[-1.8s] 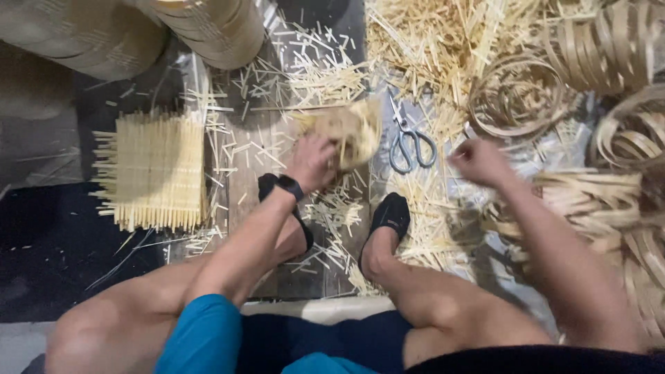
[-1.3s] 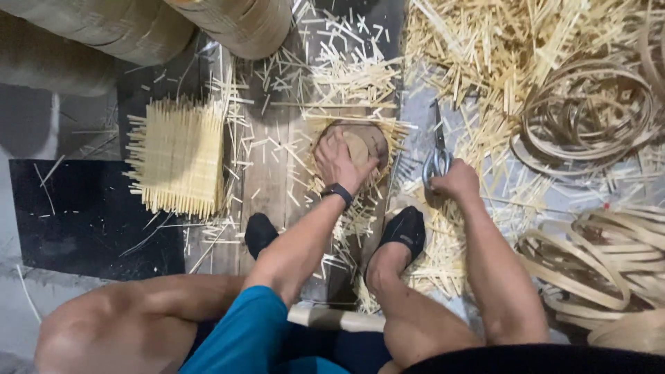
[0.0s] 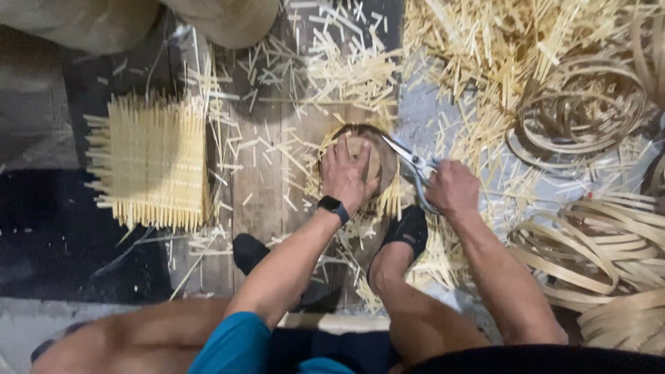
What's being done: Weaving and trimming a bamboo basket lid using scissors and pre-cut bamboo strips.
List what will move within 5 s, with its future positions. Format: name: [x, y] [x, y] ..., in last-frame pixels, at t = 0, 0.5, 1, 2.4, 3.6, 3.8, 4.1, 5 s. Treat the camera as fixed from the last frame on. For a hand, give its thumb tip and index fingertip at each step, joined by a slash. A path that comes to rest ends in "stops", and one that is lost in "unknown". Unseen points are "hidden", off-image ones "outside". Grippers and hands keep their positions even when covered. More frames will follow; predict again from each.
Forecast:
large metal scissors: [415, 165] [428, 160] [420, 154] [432, 160] [431, 160] [421, 151] [432, 149] [485, 146]
round woven bamboo lid: [359, 166] [363, 168] [366, 156] [364, 157] [362, 160] [369, 163] [367, 162] [375, 153]
left hand: [375, 182]/[366, 139] [364, 193]/[382, 161] [388, 177]/[351, 135] [380, 183]/[362, 129] [372, 198]/[378, 146] [375, 194]/[383, 144] [359, 198]/[389, 153] [399, 196]/[409, 190]
right hand: [428, 175]/[443, 169] [437, 168]/[452, 161] [423, 165]/[452, 159] [447, 155]/[453, 156] [443, 168]/[453, 169] [427, 167]/[454, 155] [435, 165]/[459, 161] [443, 204]/[439, 194]

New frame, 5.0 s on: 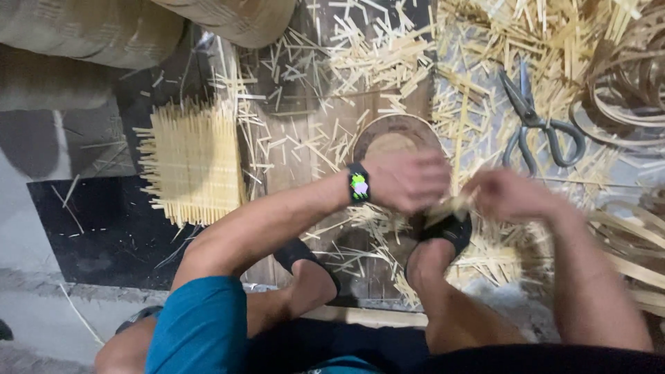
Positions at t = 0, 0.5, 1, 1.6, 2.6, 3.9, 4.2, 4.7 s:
round woven bamboo lid: [397, 148] [402, 162] [402, 159] [399, 178] [383, 153] outside hidden hidden
round wooden mold with knob: [396, 149] [399, 163] [400, 160] [398, 173] [408, 176] [405, 185] [378, 154] [372, 146]
square woven bamboo mat: [192, 164] [192, 164] [192, 164] [192, 164] [192, 164] [192, 164] [185, 169] [239, 147]
left hand: [425, 192]/[435, 185] [419, 121]/[414, 117] [381, 118]/[376, 116] [364, 171]/[368, 168] [352, 129]/[358, 124] [188, 1]/outside [253, 167]/[199, 135] [268, 170]/[261, 150]
right hand: [479, 198]/[475, 186] [434, 154]/[438, 151] [437, 172]/[435, 175] [430, 190]/[424, 191] [432, 171]/[434, 158] [435, 185]/[439, 180] [410, 175]/[404, 173] [438, 160]/[426, 160]

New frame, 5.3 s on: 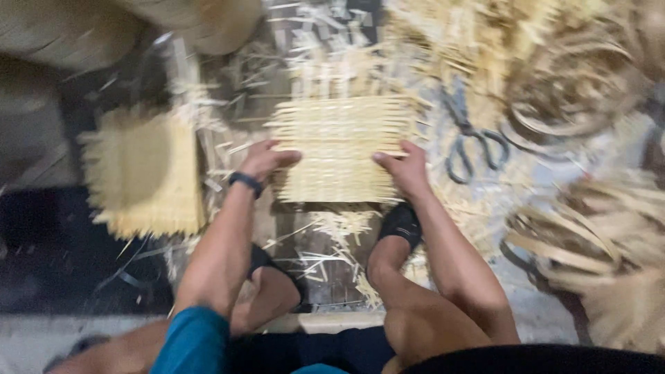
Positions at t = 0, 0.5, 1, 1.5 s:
bamboo strip ring: hidden hidden [463, 114] [379, 260]
left hand: [297, 154]/[292, 145] [298, 148]/[268, 135] [428, 137]/[422, 112] [356, 142]/[392, 187]
right hand: [375, 156]/[380, 147] [570, 97]/[613, 66] [450, 163]/[462, 156] [372, 204]/[363, 188]

